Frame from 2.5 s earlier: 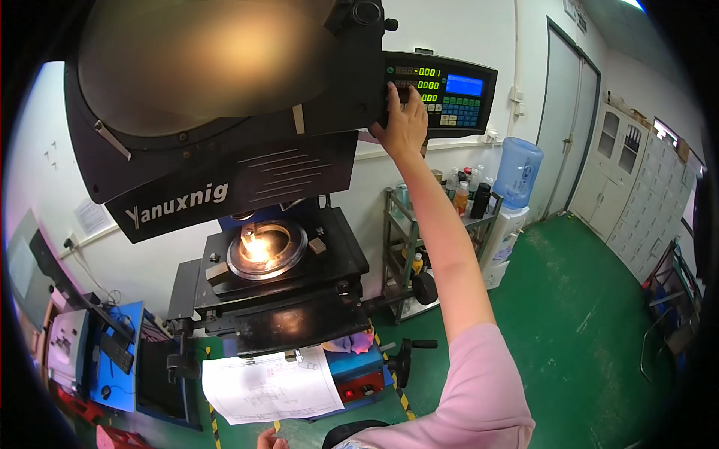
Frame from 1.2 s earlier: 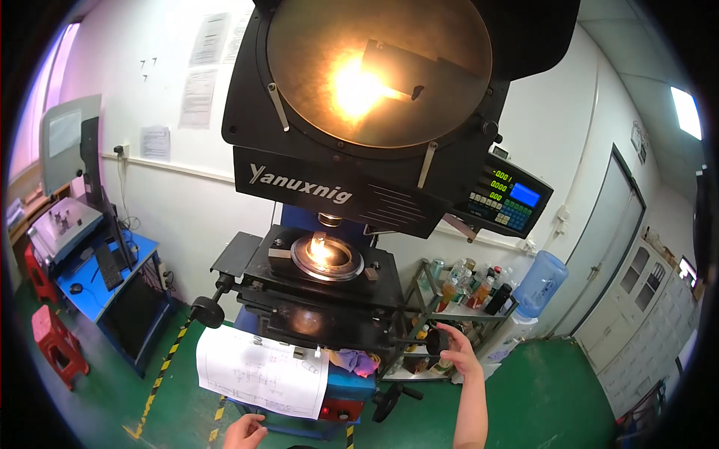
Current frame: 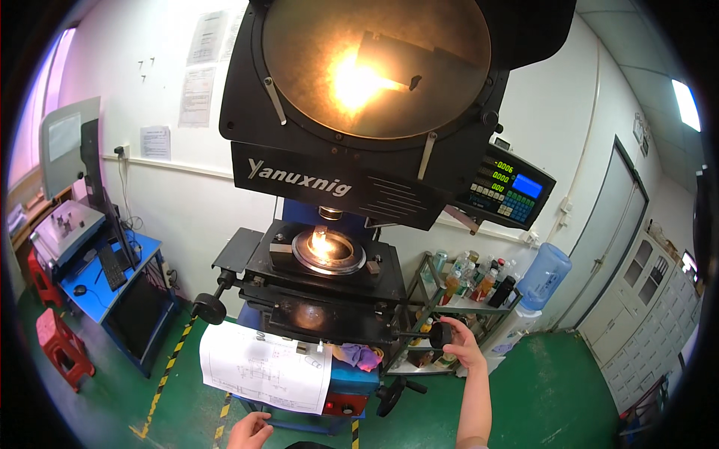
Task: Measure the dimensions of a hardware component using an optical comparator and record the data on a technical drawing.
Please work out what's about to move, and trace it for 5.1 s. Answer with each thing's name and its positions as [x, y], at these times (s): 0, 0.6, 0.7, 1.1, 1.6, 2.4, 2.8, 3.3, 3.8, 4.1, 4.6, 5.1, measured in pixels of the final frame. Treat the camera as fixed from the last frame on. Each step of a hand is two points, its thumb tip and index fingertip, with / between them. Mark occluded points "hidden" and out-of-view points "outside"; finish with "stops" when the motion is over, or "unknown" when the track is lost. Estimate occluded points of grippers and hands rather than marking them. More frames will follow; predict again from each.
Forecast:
left hand: [270, 430]/[267, 418] [262, 429]/[261, 416] [259, 428]/[258, 415] [244, 428]/[240, 416] [242, 425]/[238, 414] [261, 423]/[260, 412] [261, 425]/[260, 414] [262, 426]/[261, 416] [266, 428]/[265, 417] [261, 428]/[260, 418] stops
right hand: [444, 350]/[444, 318] [454, 308]/[459, 286] [455, 270]/[472, 246] [457, 178]/[480, 153] [458, 182]/[486, 162] [452, 324]/[440, 330] [448, 337]/[442, 322] [452, 322]/[444, 330] [451, 338]/[448, 346] [457, 325]/[453, 330] [453, 324]/[448, 329] [453, 325]/[440, 328]

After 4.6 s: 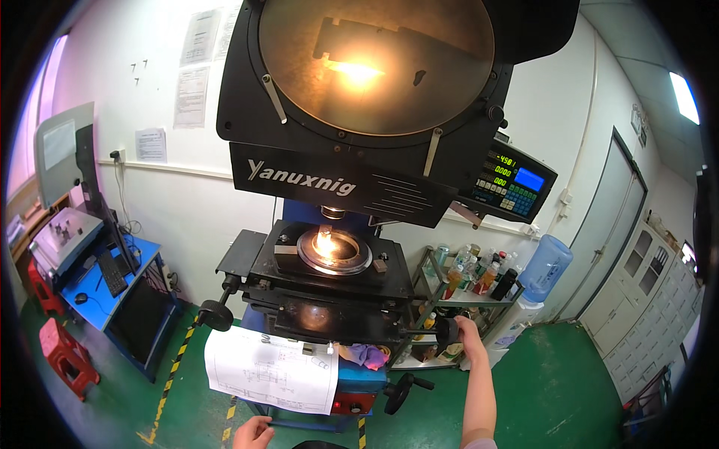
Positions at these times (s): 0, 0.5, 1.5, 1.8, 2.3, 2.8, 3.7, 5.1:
left hand: [270, 431]/[268, 421] [267, 432]/[266, 421] [265, 433]/[264, 422] [265, 434]/[263, 422] [263, 433]/[261, 422] [263, 432]/[262, 422] [260, 434]/[259, 422] [265, 446]/[263, 435]
right hand: [459, 321]/[453, 326] [459, 322]/[446, 326] [456, 334]/[449, 316] [455, 335]/[449, 316] [455, 338]/[449, 316] [455, 338]/[450, 315] [454, 338]/[448, 316] [473, 325]/[462, 307]

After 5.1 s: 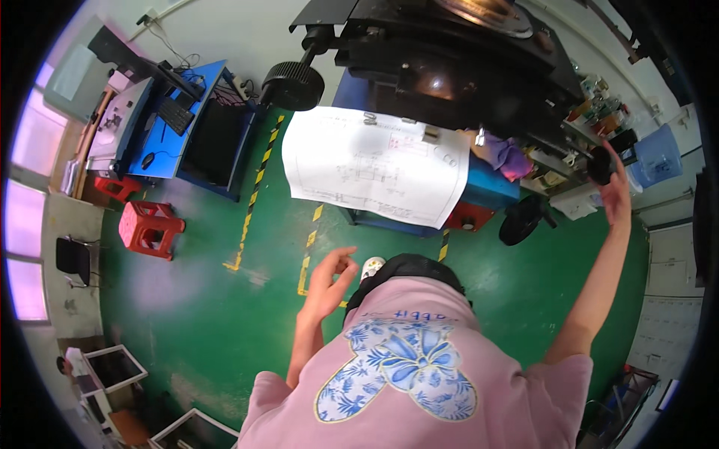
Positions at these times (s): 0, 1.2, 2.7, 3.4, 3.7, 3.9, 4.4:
black stage adjustment handwheel: [600, 165] [602, 164] [602, 164] [602, 164] [589, 172] [588, 165] [584, 165]
left hand: [353, 269]/[352, 253] [359, 243]/[362, 227] [334, 247]/[331, 232] [351, 239]/[352, 227] [368, 243]/[369, 230] [367, 242]/[368, 229] [358, 246]/[358, 232]

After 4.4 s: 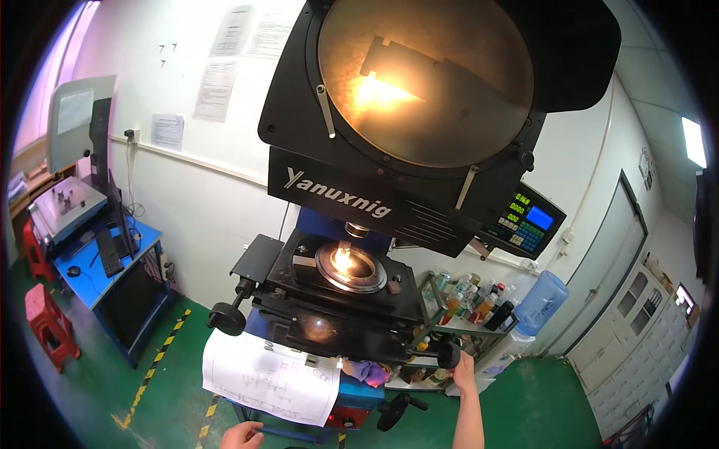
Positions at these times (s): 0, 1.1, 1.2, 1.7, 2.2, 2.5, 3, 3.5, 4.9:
right hand: [459, 350]/[449, 361] [456, 349]/[446, 361] [461, 351]/[452, 365] [455, 347]/[447, 361] [468, 339]/[459, 348] [462, 358]/[453, 341] stops

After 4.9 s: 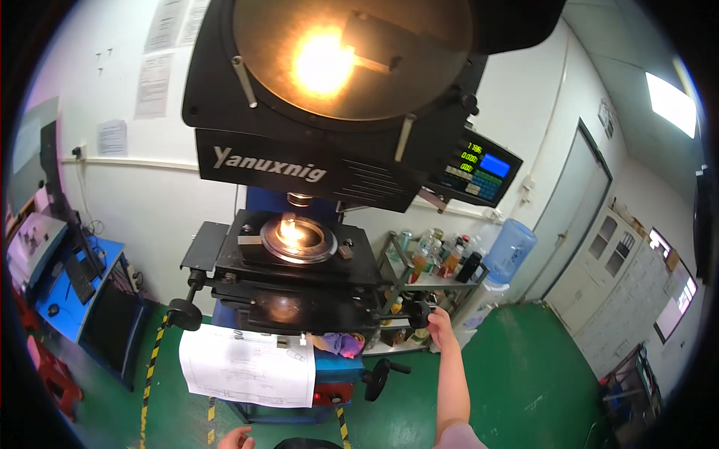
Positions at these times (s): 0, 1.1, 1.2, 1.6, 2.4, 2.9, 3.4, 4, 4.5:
small metal component: [289, 218] [289, 218] [289, 218] [289, 218] [289, 218] [289, 218] [289, 218] [286, 222] [249, 353]
left hand: [250, 440]/[247, 430] [251, 439]/[248, 429] [251, 439]/[248, 429] [249, 438]/[246, 428] [257, 426]/[254, 429] [259, 319]/[261, 310] [288, 242]/[282, 224] [279, 240]/[277, 231] [242, 355]/[243, 349]
right hand: [431, 317]/[421, 305] [431, 316]/[423, 307] [430, 316]/[423, 307] [433, 318]/[424, 307] [474, 399]/[466, 411] [473, 430]/[466, 438] [466, 431]/[461, 437] [467, 427]/[462, 433] [465, 421]/[460, 427]

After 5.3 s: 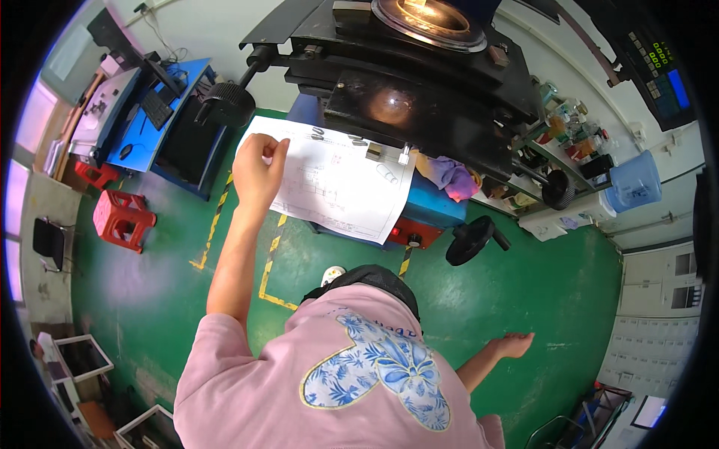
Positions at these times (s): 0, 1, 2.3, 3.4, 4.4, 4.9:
small rectangular metal block: [374, 152] [374, 152] [374, 152] [374, 152] [404, 158] [415, 157]
left hand: [287, 145]/[277, 150] [360, 151]/[359, 142] [273, 187]/[276, 199] [257, 176]/[266, 178] [247, 227]/[258, 216] [282, 232]/[282, 224]
right hand: [531, 332]/[521, 335] [383, 160]/[387, 144] [357, 155]/[350, 136] [333, 137]/[335, 135] [409, 165]/[419, 158] [413, 159]/[425, 156]

